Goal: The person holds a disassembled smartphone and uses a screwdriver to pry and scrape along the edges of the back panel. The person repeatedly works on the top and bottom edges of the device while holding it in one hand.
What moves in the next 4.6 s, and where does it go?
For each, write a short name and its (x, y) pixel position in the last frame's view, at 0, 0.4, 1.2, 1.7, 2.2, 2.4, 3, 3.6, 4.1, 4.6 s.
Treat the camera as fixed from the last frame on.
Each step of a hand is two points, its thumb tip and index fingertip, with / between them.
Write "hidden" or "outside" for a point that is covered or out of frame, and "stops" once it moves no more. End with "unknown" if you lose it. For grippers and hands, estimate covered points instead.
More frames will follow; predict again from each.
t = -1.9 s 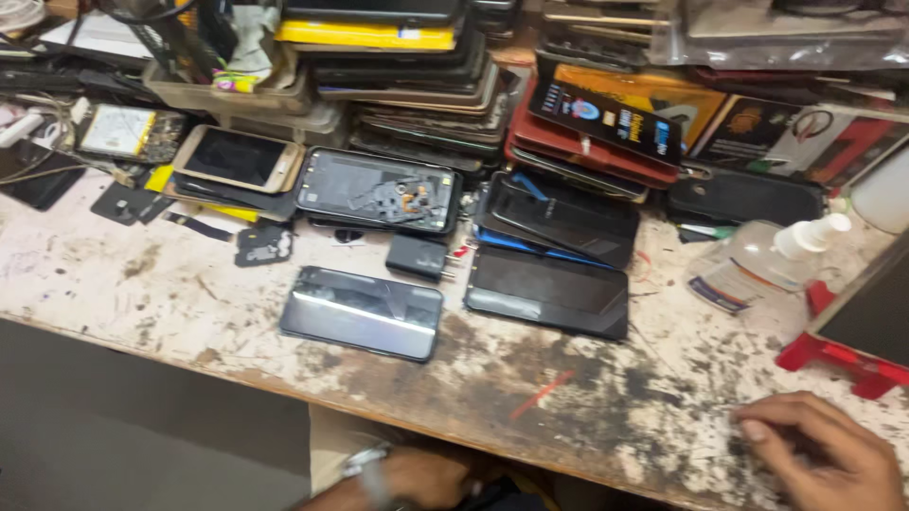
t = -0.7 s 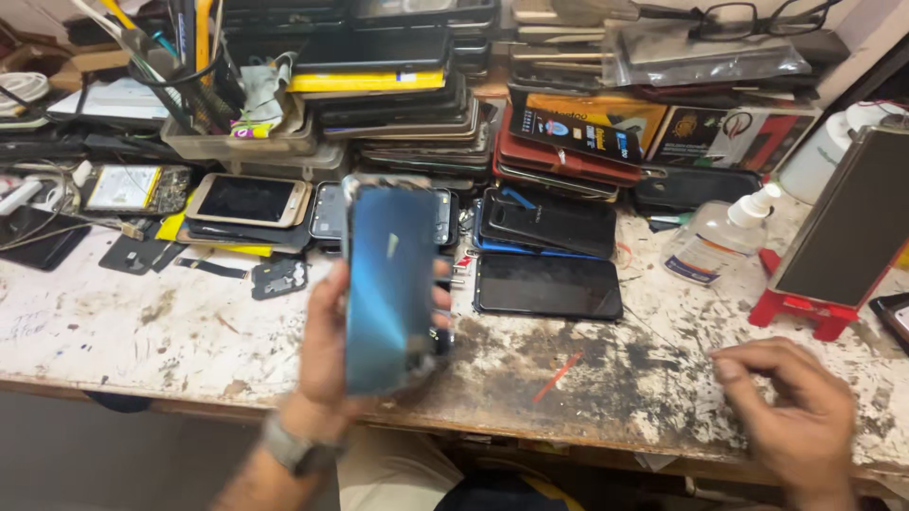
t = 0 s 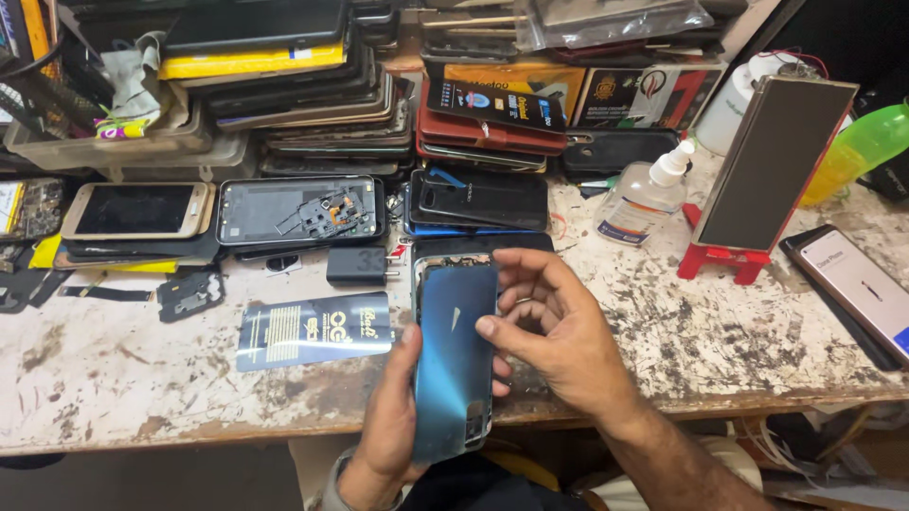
disassembled smartphone: (454, 352) (452, 328) (360, 325) (448, 316) (504, 285) stops
blue phone back cover: (454, 361) (460, 388) (486, 359) (457, 345) (438, 336) stops
left hand: (404, 328)/(483, 334) (402, 320)/(461, 322) (265, 312)/(362, 280) (398, 320)/(433, 288) outside outside outside outside outside outside
right hand: (488, 329)/(497, 268) (490, 328)/(492, 281) (418, 434)/(413, 406) (472, 351)/(463, 308) (514, 316)/(522, 297) (512, 311)/(521, 293) (514, 310)/(523, 294) stops

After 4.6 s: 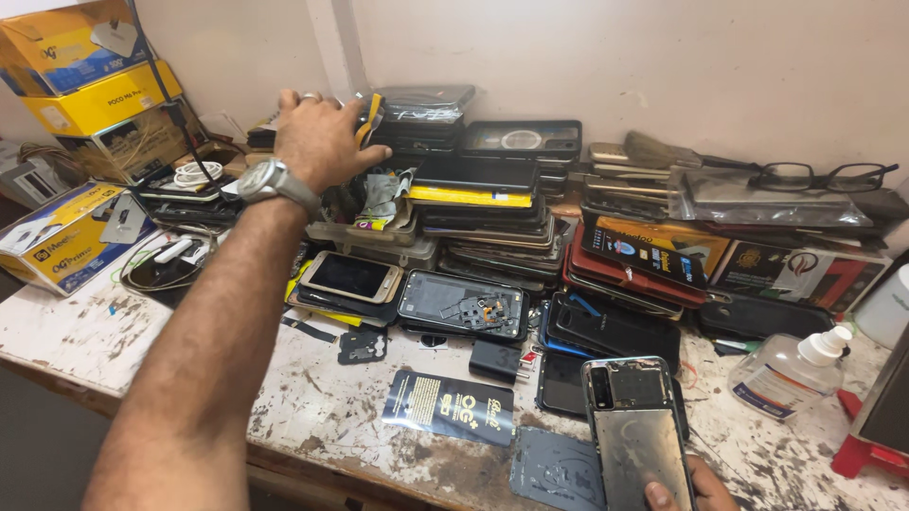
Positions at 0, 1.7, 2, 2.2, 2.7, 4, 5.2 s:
disassembled smartphone: (638, 434) (652, 455) (672, 462) (695, 467) outside (563, 472) (574, 477)
silver precision screwdriver: hidden (355, 109) (440, 221) (538, 350) hidden outside outside
left hand: (377, 150)/(352, 114) (330, 75)/(326, 76) (447, 159)/(443, 155) (528, 312)/(533, 307) (610, 467)/(614, 437) (510, 453)/(582, 428) (515, 449)/(601, 434)
right hand: (655, 476)/(664, 462) (668, 493)/(669, 459) (696, 507)/(691, 466) outside/(713, 464) outside/(664, 506) outside outside

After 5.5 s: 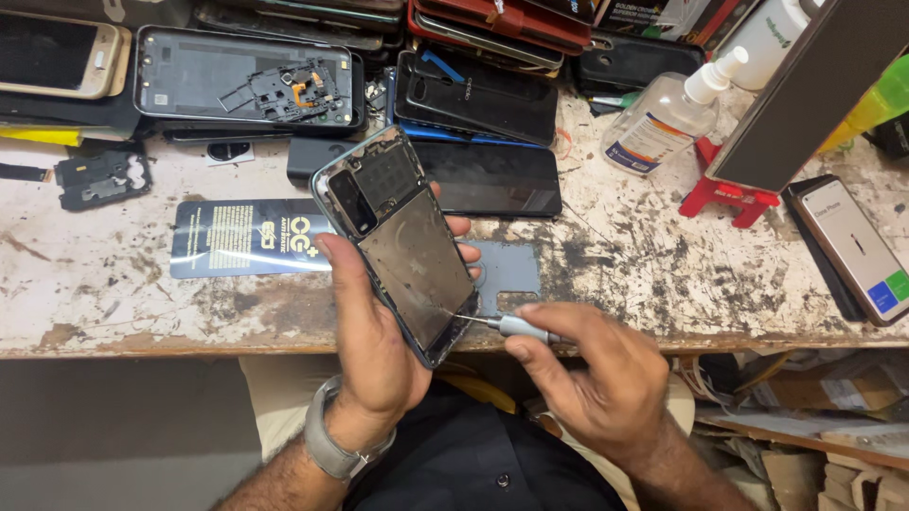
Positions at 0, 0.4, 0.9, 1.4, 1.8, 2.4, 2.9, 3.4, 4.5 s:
disassembled smartphone: (396, 247) (397, 231) (401, 225) (409, 217) (407, 218) (401, 209) (391, 214) (364, 222) (340, 221)
silver precision screwdriver: (520, 328) (507, 312) (510, 301) (523, 295) (519, 297) (522, 297) (518, 291) (564, 286) (474, 271)
left hand: (314, 239)/(427, 190) (321, 222)/(429, 177) (330, 210)/(431, 166) (339, 199)/(438, 163) (339, 195)/(438, 162) (334, 190)/(431, 158) (315, 193)/(419, 161) (270, 205)/(395, 162) (262, 222)/(368, 173)
right hand: (514, 341)/(532, 315) (521, 330)/(522, 295) (521, 324)/(531, 277) (520, 313)/(528, 279) (521, 304)/(528, 261) (511, 307)/(519, 277) (510, 300)/(521, 280) (569, 281)/(574, 268) (457, 283)/(456, 257)

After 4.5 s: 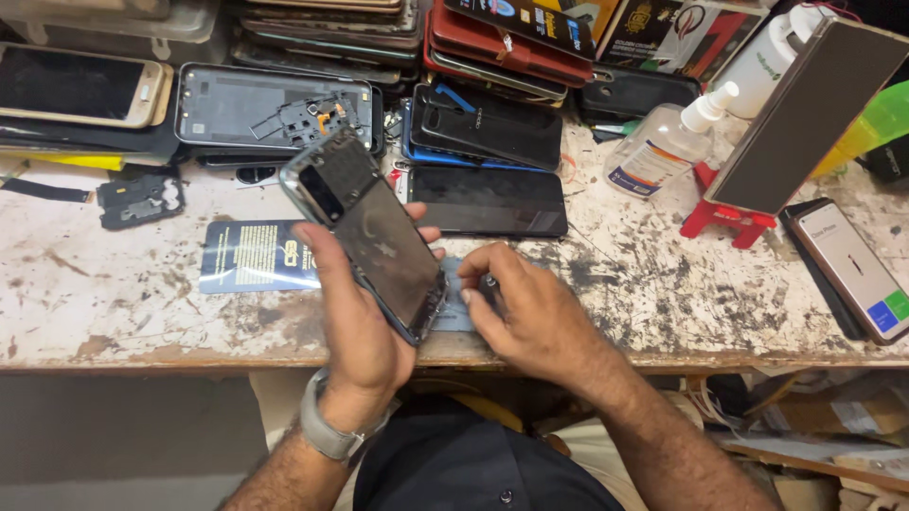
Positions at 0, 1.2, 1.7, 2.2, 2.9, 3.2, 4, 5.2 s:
disassembled smartphone: (365, 234) (447, 156) (445, 161) stops
silver precision screwdriver: (487, 282) (577, 288) (555, 276) (551, 272) (543, 275) stops
left hand: (297, 233)/(391, 191) (364, 128)/(482, 103) (369, 133)/(480, 107) (371, 134)/(479, 109) (378, 130)/(478, 115) (379, 128)/(482, 119) (370, 123)/(487, 124) (379, 123)/(486, 116)
right hand: (471, 294)/(470, 269) (569, 306)/(609, 283) (543, 294)/(578, 270) (542, 287)/(576, 267) (540, 290)/(547, 265) (541, 283)/(544, 258) (547, 281)/(543, 259) (541, 284)/(547, 234)

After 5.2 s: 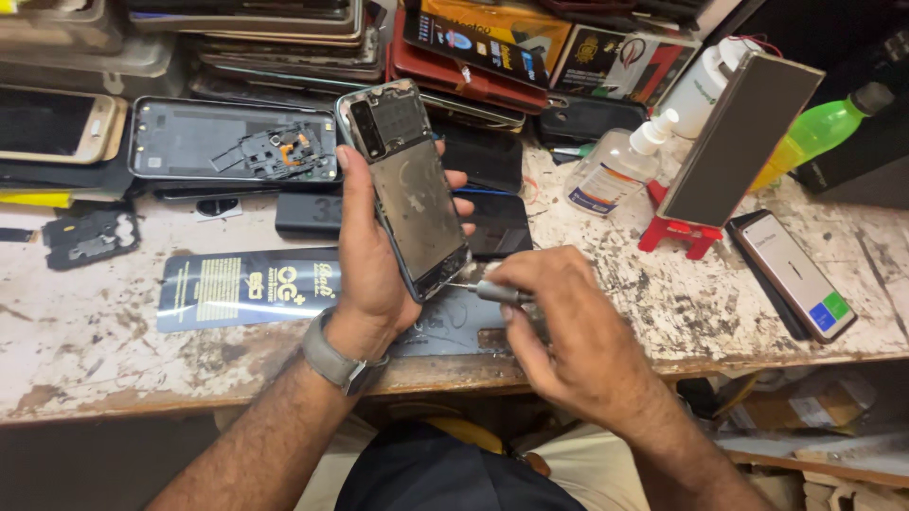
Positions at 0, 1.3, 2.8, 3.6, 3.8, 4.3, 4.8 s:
disassembled smartphone: (403, 190) (409, 189) (398, 188) (389, 187) stops
silver precision screwdriver: (498, 292) (479, 295) (493, 291) (481, 283) stops
left hand: (334, 153)/(439, 144) (350, 153)/(442, 153) (349, 158)/(427, 149) (331, 150)/(424, 150) (330, 153)/(423, 148) stops
right hand: (498, 301)/(501, 253) (489, 320)/(490, 275) (485, 305)/(499, 288) (474, 302)/(476, 268) (478, 309)/(488, 267) (483, 292)/(484, 267) (486, 297)/(487, 266)

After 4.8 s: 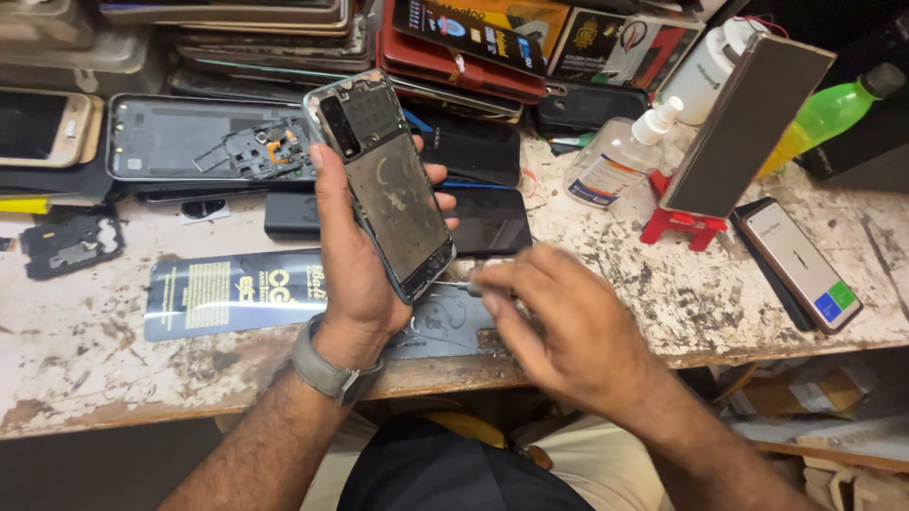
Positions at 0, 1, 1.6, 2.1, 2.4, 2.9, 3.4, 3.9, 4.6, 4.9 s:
disassembled smartphone: (381, 186) (385, 185) (383, 176) (375, 175) (400, 256) (408, 294) (426, 302) (433, 324) (438, 354) (436, 360)
silver precision screwdriver: (480, 287) (483, 285) (495, 288) (506, 284) (523, 304) (529, 325) (480, 302) (514, 280) (492, 277) (490, 281)
left hand: (307, 153)/(417, 139) (309, 150)/(420, 136) (285, 148)/(424, 123) (288, 149)/(416, 124) (337, 205)/(436, 211) (343, 241)/(447, 251) (348, 249)/(463, 238) (351, 260)/(483, 265) (367, 276)/(481, 284) (370, 281)/(478, 291)
right hand: (486, 300)/(487, 268) (494, 301)/(494, 268) (491, 323)/(485, 294) (521, 312)/(516, 287) (529, 329)/(522, 308) (539, 351)/(536, 322) (487, 326)/(495, 292) (522, 297)/(530, 272) (503, 299)/(505, 269) (502, 301)/(504, 272)

